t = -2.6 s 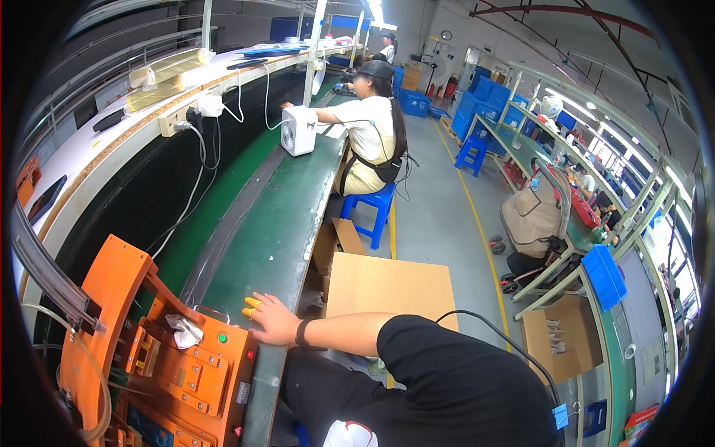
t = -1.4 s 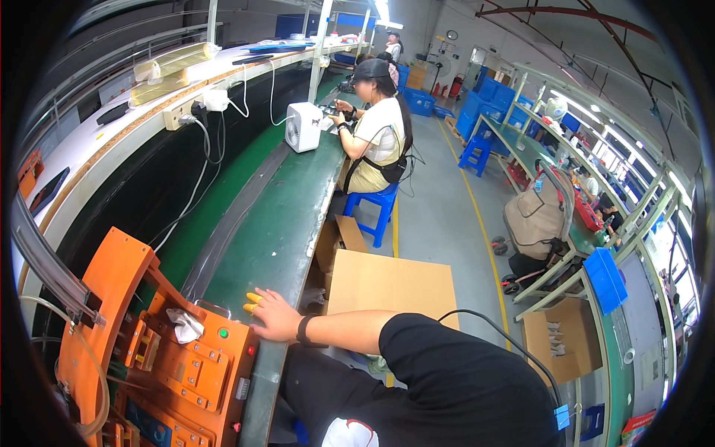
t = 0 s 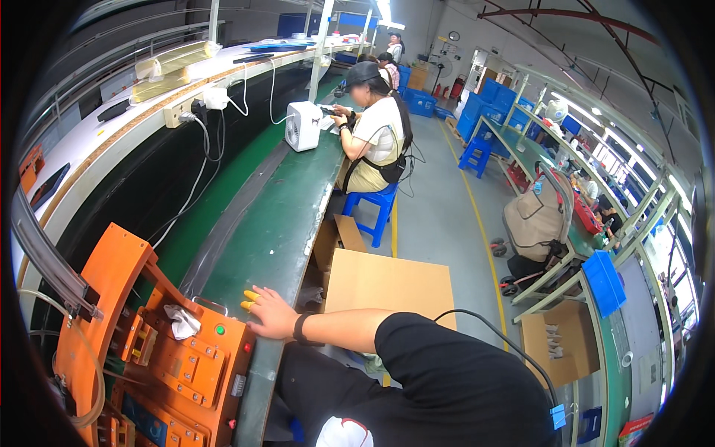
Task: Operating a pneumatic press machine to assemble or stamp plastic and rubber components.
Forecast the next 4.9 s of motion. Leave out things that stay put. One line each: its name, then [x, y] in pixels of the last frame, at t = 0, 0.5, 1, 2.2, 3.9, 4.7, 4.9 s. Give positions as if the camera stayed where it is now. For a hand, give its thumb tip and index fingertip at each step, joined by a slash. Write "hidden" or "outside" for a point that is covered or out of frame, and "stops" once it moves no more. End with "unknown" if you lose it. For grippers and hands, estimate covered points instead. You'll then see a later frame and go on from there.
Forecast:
right hand: [252, 326]/[245, 305] [248, 324]/[247, 310] [261, 316]/[253, 298] stops

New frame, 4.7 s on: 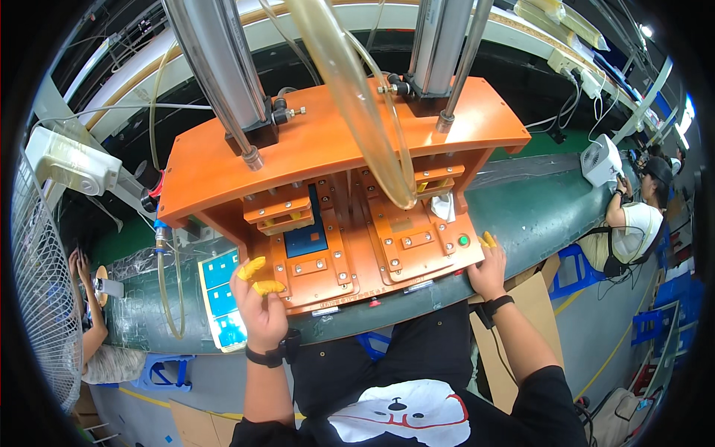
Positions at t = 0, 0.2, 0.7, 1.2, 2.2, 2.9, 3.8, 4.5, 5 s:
left hand: [272, 295]/[279, 288] [272, 292]/[277, 283] [292, 288]/[276, 272] [292, 288]/[274, 268] [291, 291]/[277, 288] [290, 292]/[275, 283] [291, 286]/[274, 268] [274, 290]/[258, 272] [250, 284]/[238, 264]

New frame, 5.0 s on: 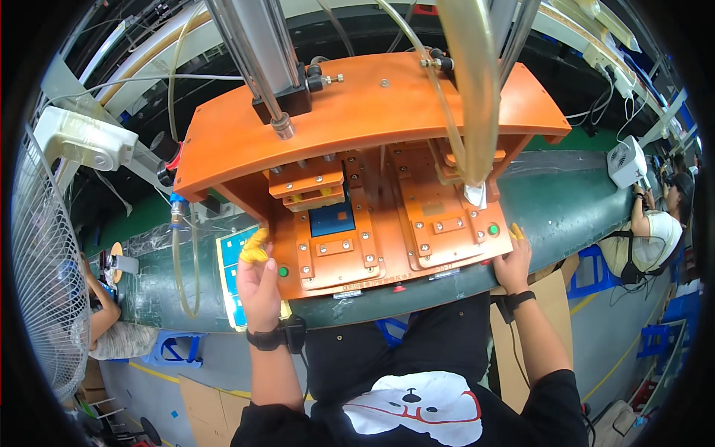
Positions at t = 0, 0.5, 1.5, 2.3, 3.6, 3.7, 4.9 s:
black plastic frame: hidden hidden hidden [583, 236] [299, 253] stops
blue adhesive film piece: [238, 312] [238, 312] [238, 312] [238, 312] [238, 312] [238, 312] [260, 306]
left hand: [272, 262]/[261, 240] [257, 260]/[250, 242] [282, 254]/[283, 254] [289, 258]/[280, 243] [293, 293]/[282, 272] [299, 300]/[286, 279] [292, 314]/[277, 304]
right hand: [497, 248]/[506, 231] [488, 248]/[498, 231] [506, 155]/[509, 142] [615, 240]/[610, 237] [334, 330]/[323, 292] [338, 343]/[324, 314] [305, 335]/[300, 314]

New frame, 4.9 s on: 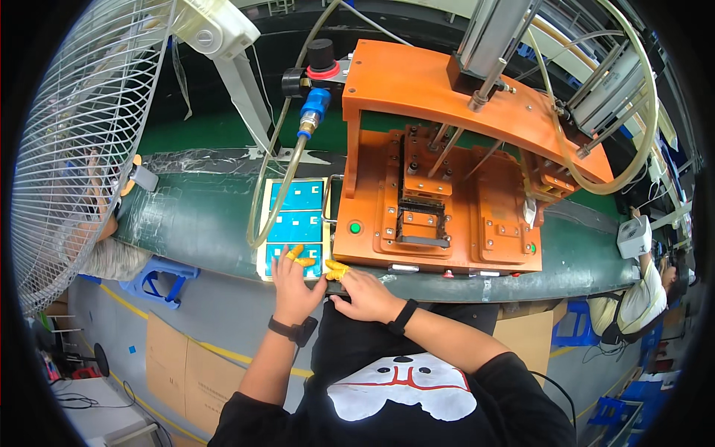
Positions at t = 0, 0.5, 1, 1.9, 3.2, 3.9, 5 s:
black plastic frame: [422, 218] [422, 218] [448, 202] [562, 218] hidden hidden hidden
black plastic frame: hidden hidden hidden hidden [595, 251] [430, 194] [423, 207]
blue adhesive film piece: [293, 260] [203, 232] [363, 319] [382, 192] [406, 191] hidden hidden
left hand: [322, 278]/[310, 263] [177, 227]/[171, 225] [340, 296]/[348, 277] [359, 182]/[355, 170] [374, 230]/[364, 196] [376, 214]/[377, 192] [338, 252]/[332, 213]
right hand: [333, 301]/[334, 279] [331, 305]/[333, 289] [428, 249]/[436, 240] [566, 248]/[561, 245] [619, 266]/[608, 267] [412, 250]/[426, 245] [357, 323]/[354, 311]

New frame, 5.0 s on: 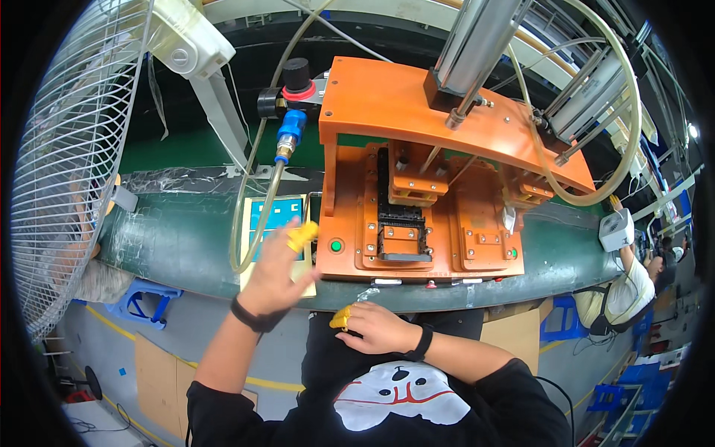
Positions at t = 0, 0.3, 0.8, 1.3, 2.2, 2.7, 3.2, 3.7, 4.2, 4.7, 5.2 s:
black plastic frame: [401, 218] [401, 218] [401, 218] [401, 218] [411, 219] [536, 281] [534, 232] hidden hidden hidden hidden
black plastic frame: hidden hidden hidden hidden hidden hidden hidden hidden [536, 211] [513, 309] [399, 209]
blue adhesive film piece: hidden hidden hidden hidden hidden [499, 267] [519, 222] hidden hidden hidden hidden
blue adhesive film piece: [261, 245] [261, 245] [270, 245] [269, 246] [306, 349] [388, 233] [374, 202] [389, 210] [390, 208] [390, 208] hidden
left hand: [319, 271]/[311, 232] [305, 269]/[291, 244] [299, 263]/[288, 246] [299, 262]/[290, 252] [272, 330]/[273, 327] [370, 191]/[369, 174] [362, 172]/[360, 161] [382, 181]/[383, 169] [362, 250]/[358, 223] [334, 246]/[332, 217] [312, 293]/[297, 273]
right hand: [343, 338]/[339, 327] [323, 326]/[323, 313] [320, 324]/[320, 312] [319, 324]/[316, 311] [410, 267]/[417, 251] [575, 294]/[570, 285] [545, 266]/[538, 263] [496, 181]/[497, 176] [543, 200]/[539, 195] [544, 355]/[550, 338] [398, 268]/[399, 255]

